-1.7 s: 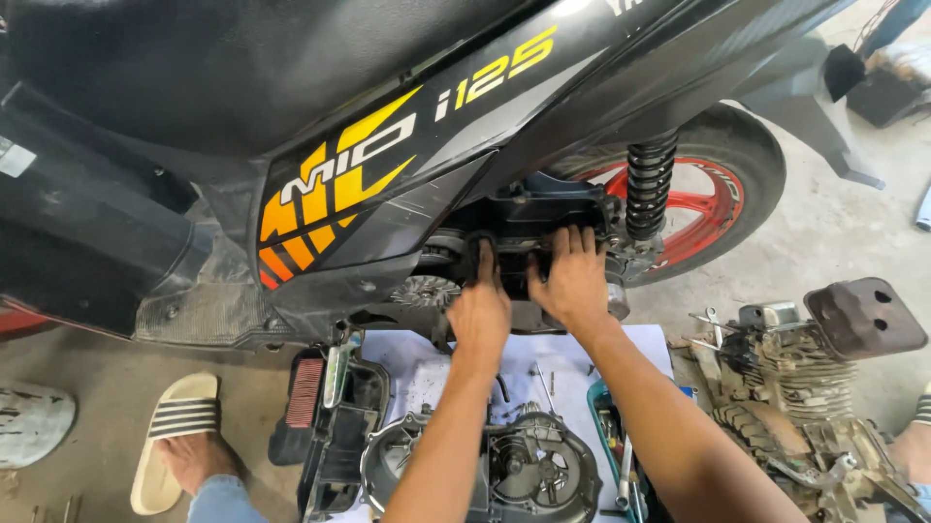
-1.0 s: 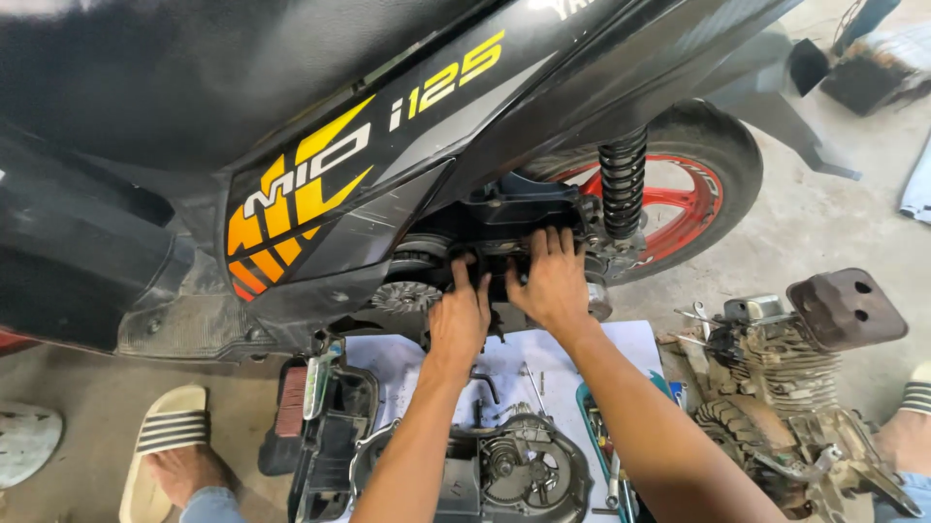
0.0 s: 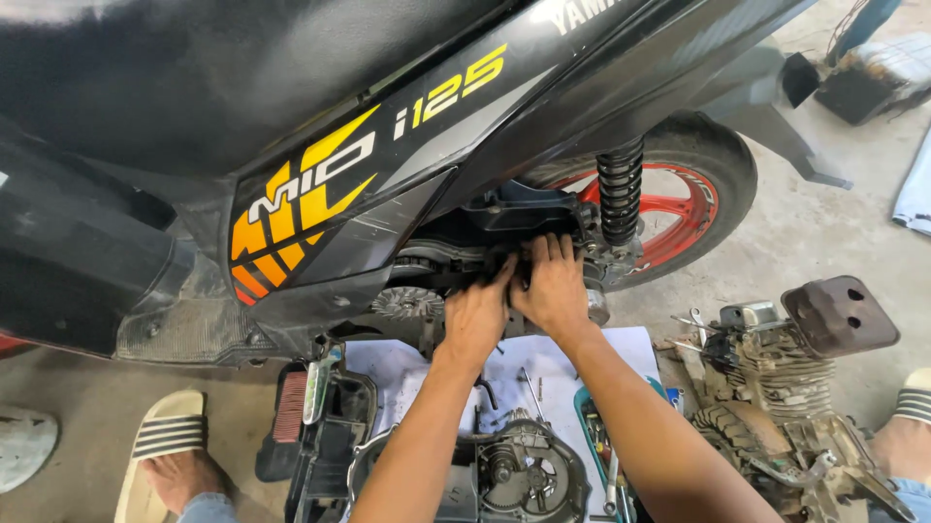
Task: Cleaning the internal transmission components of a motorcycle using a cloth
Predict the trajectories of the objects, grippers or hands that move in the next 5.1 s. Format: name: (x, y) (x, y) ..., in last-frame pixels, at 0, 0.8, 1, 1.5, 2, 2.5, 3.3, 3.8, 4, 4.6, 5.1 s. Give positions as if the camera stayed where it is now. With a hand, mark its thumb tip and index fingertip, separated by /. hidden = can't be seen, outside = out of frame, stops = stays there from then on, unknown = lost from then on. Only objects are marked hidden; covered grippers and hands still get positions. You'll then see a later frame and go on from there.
black cleaning cloth: (498, 270) (461, 358) (478, 275) (483, 351) (476, 336) (499, 311) (470, 359) (474, 345) (468, 354) (474, 342) (477, 356)
left hand: (501, 292)/(516, 260) (455, 310)/(461, 261) (485, 299)/(498, 255) (477, 295)/(481, 256) (472, 314)/(473, 287) (482, 284)/(481, 267) (461, 354)/(464, 342) (464, 324)/(448, 309) (469, 350)/(436, 352) (457, 311)/(444, 304) (466, 313)/(458, 317)

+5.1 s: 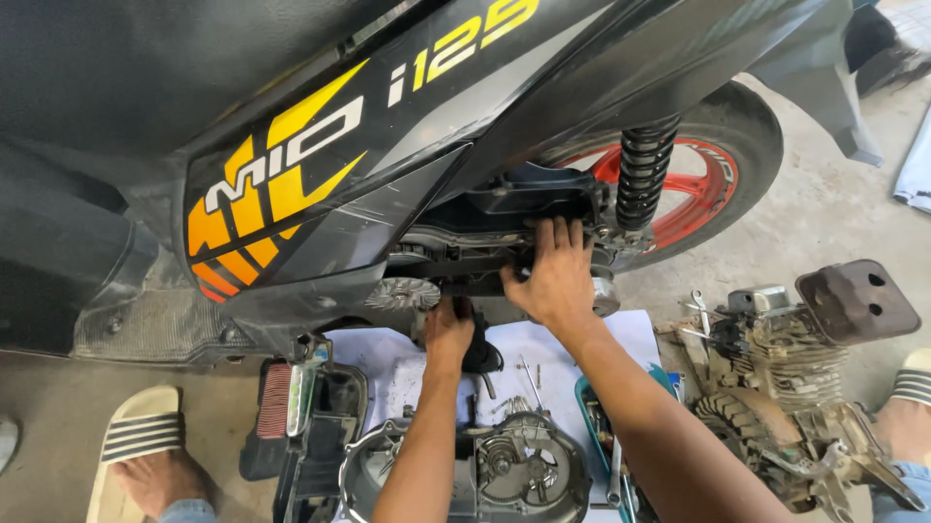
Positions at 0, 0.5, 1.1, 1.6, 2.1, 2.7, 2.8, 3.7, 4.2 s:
left hand: (466, 300)/(457, 304) (449, 311)/(442, 317) (470, 302)/(466, 293) (434, 318)/(434, 316) (461, 314)/(449, 306) (437, 321)/(432, 312) (435, 319)/(432, 322) (467, 293)/(466, 293) (423, 332)/(412, 315)

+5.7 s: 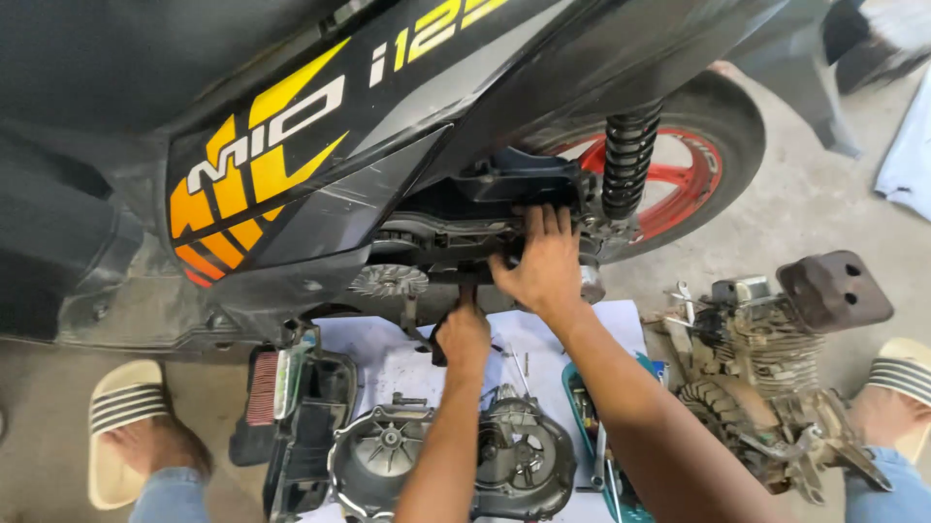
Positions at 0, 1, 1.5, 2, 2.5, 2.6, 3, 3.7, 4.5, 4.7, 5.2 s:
black cleaning cloth: (444, 340) (481, 343) (485, 352) (487, 351) (479, 354) (481, 357) (482, 356) (484, 355) (480, 356) (487, 349) (477, 357)

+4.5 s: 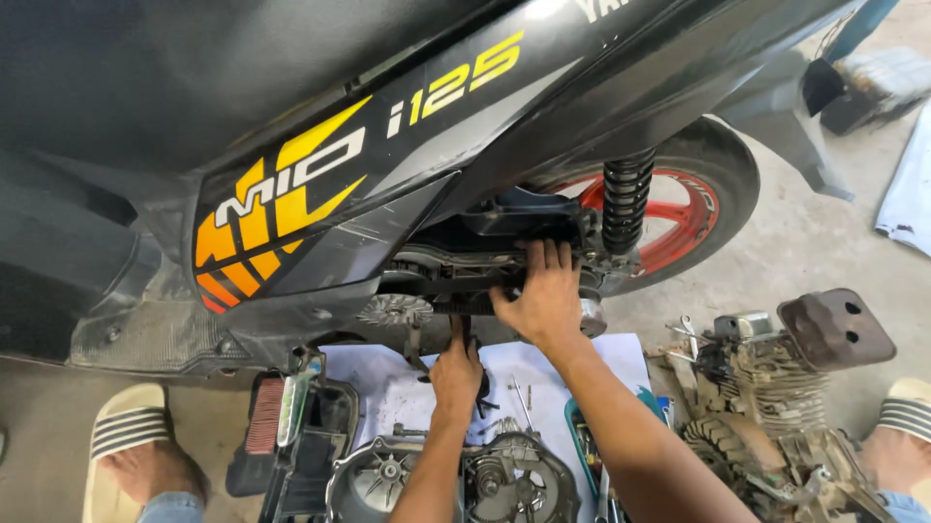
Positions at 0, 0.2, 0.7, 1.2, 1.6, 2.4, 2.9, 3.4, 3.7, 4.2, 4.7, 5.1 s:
black cleaning cloth: (480, 381) (487, 373) (477, 381) (475, 378) (473, 379) (482, 380) (477, 383) (477, 380) (474, 381) (455, 368) (457, 361) (470, 334)
left hand: (473, 345)/(462, 328) (481, 339)/(465, 321) (474, 346)/(462, 318) (465, 344)/(441, 326) (454, 336)/(448, 337) (475, 342)/(469, 344) (473, 345)/(462, 317) (475, 345)/(474, 319) (465, 350)/(458, 318) (501, 362)/(502, 337) (458, 354)/(448, 342) (456, 317)/(447, 315)

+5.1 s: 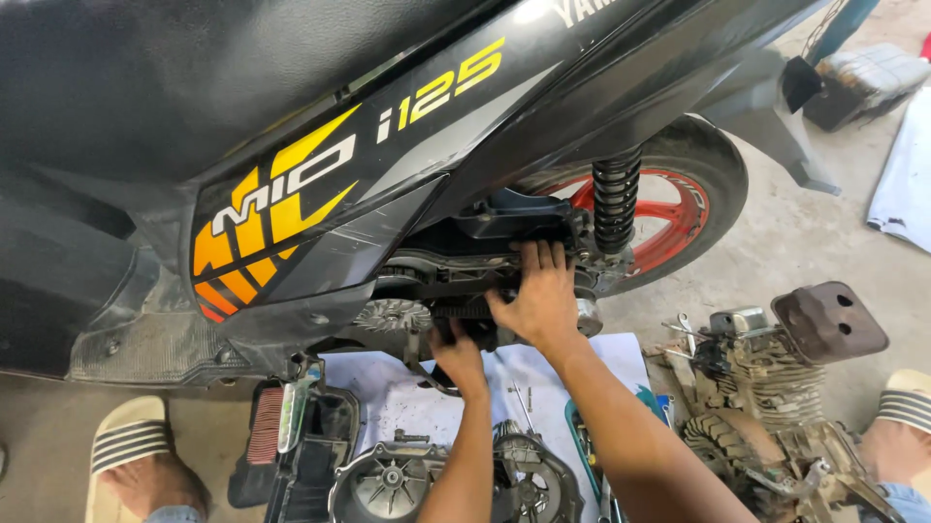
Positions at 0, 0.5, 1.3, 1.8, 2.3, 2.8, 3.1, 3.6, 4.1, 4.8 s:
black cleaning cloth: (468, 337) (477, 378) (480, 379) (478, 380) (481, 377) (478, 379) (475, 362) (484, 377) (450, 371) (450, 370)
left hand: (455, 321)/(446, 319) (468, 348)/(461, 328) (498, 331)/(488, 324) (463, 355)/(467, 345) (475, 340)/(471, 338) (467, 342)/(460, 324) (483, 352)/(474, 328) (487, 348)/(480, 344) (490, 342)/(492, 347) (478, 345)/(478, 335)

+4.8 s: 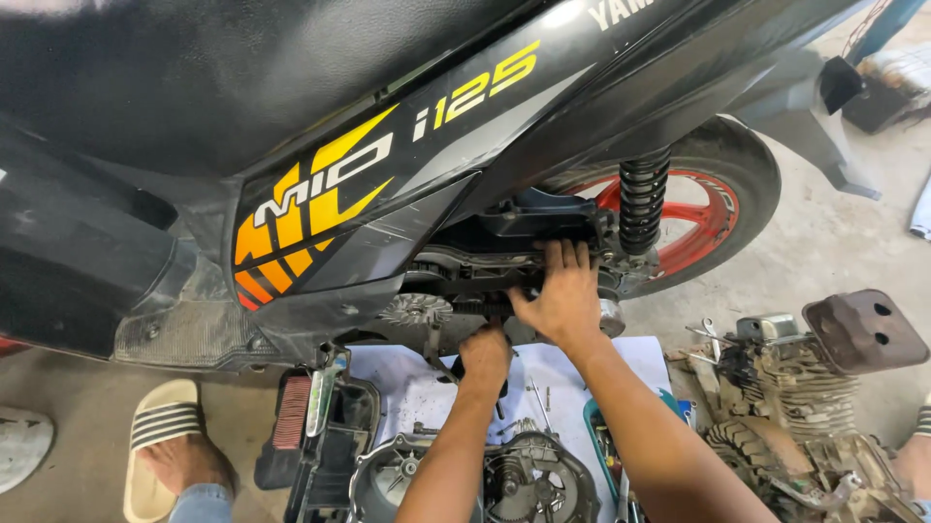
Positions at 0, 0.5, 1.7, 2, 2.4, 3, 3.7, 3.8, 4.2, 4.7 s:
black cleaning cloth: (465, 363) (486, 352) (468, 360) (500, 354) (486, 362) (492, 368) (473, 406) (466, 415) (485, 423) (470, 420)
left hand: (494, 339)/(494, 330) (498, 348)/(475, 329) (501, 334)/(500, 340) (497, 331)/(497, 332) (464, 335)/(472, 317) (486, 341)/(478, 349) (440, 402)/(452, 374) (438, 406)/(444, 367) (464, 436)/(462, 404) (427, 379)/(447, 359)
right hand: (516, 292)/(545, 254) (512, 294)/(543, 252) (514, 291)/(540, 250) (517, 291)/(541, 251) (512, 286)/(541, 246) (514, 292)/(545, 251) (490, 434)/(491, 413) (483, 435)/(487, 426) (524, 374)/(496, 381) (570, 339)/(495, 415)

